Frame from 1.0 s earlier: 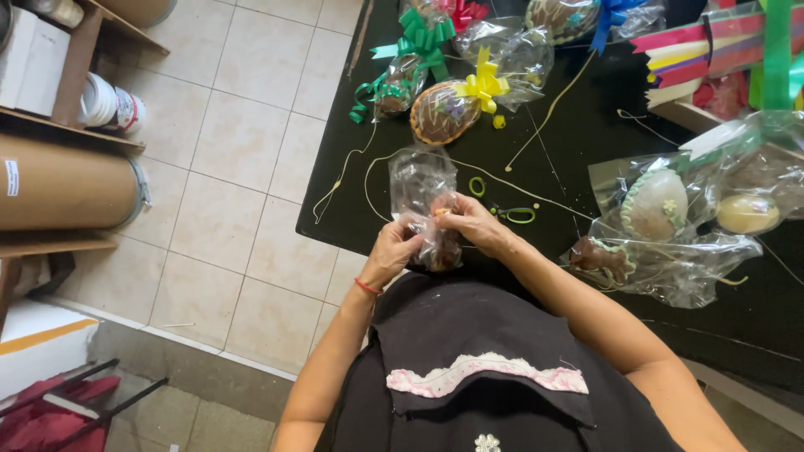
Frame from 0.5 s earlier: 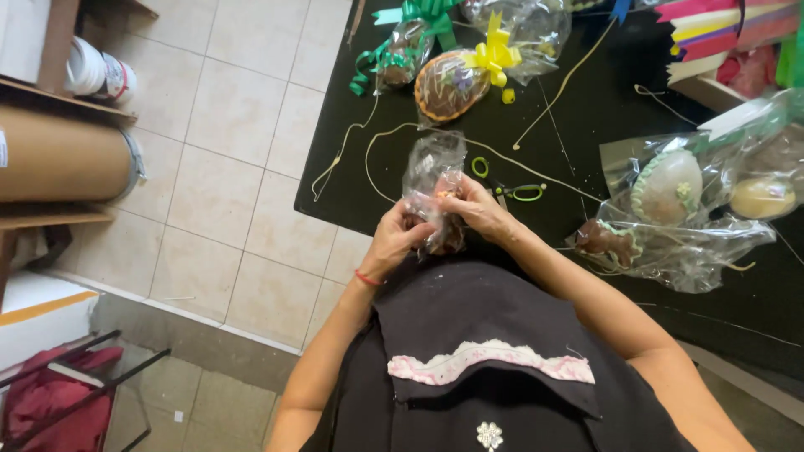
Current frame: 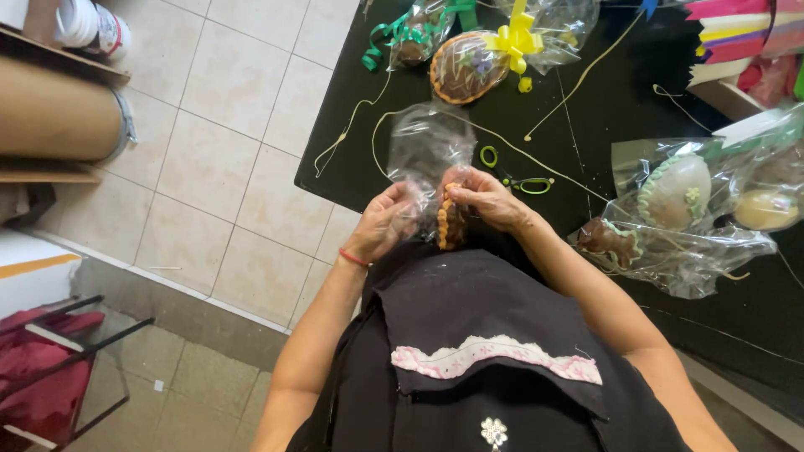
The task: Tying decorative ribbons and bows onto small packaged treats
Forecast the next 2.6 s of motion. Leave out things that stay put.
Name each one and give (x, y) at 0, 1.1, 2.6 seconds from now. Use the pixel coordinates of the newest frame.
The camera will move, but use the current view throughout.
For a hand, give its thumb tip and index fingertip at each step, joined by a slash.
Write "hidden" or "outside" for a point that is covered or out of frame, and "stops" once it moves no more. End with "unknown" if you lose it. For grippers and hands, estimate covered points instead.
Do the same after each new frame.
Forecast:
chocolate egg with orange trim in clear cellophane: (443, 207) (431, 216) (436, 192)
left hand: (411, 200)/(412, 192) (440, 194)/(446, 193) (440, 190)/(448, 186)
right hand: (447, 191)/(442, 181) (447, 202)/(443, 196) (435, 168)/(444, 160)

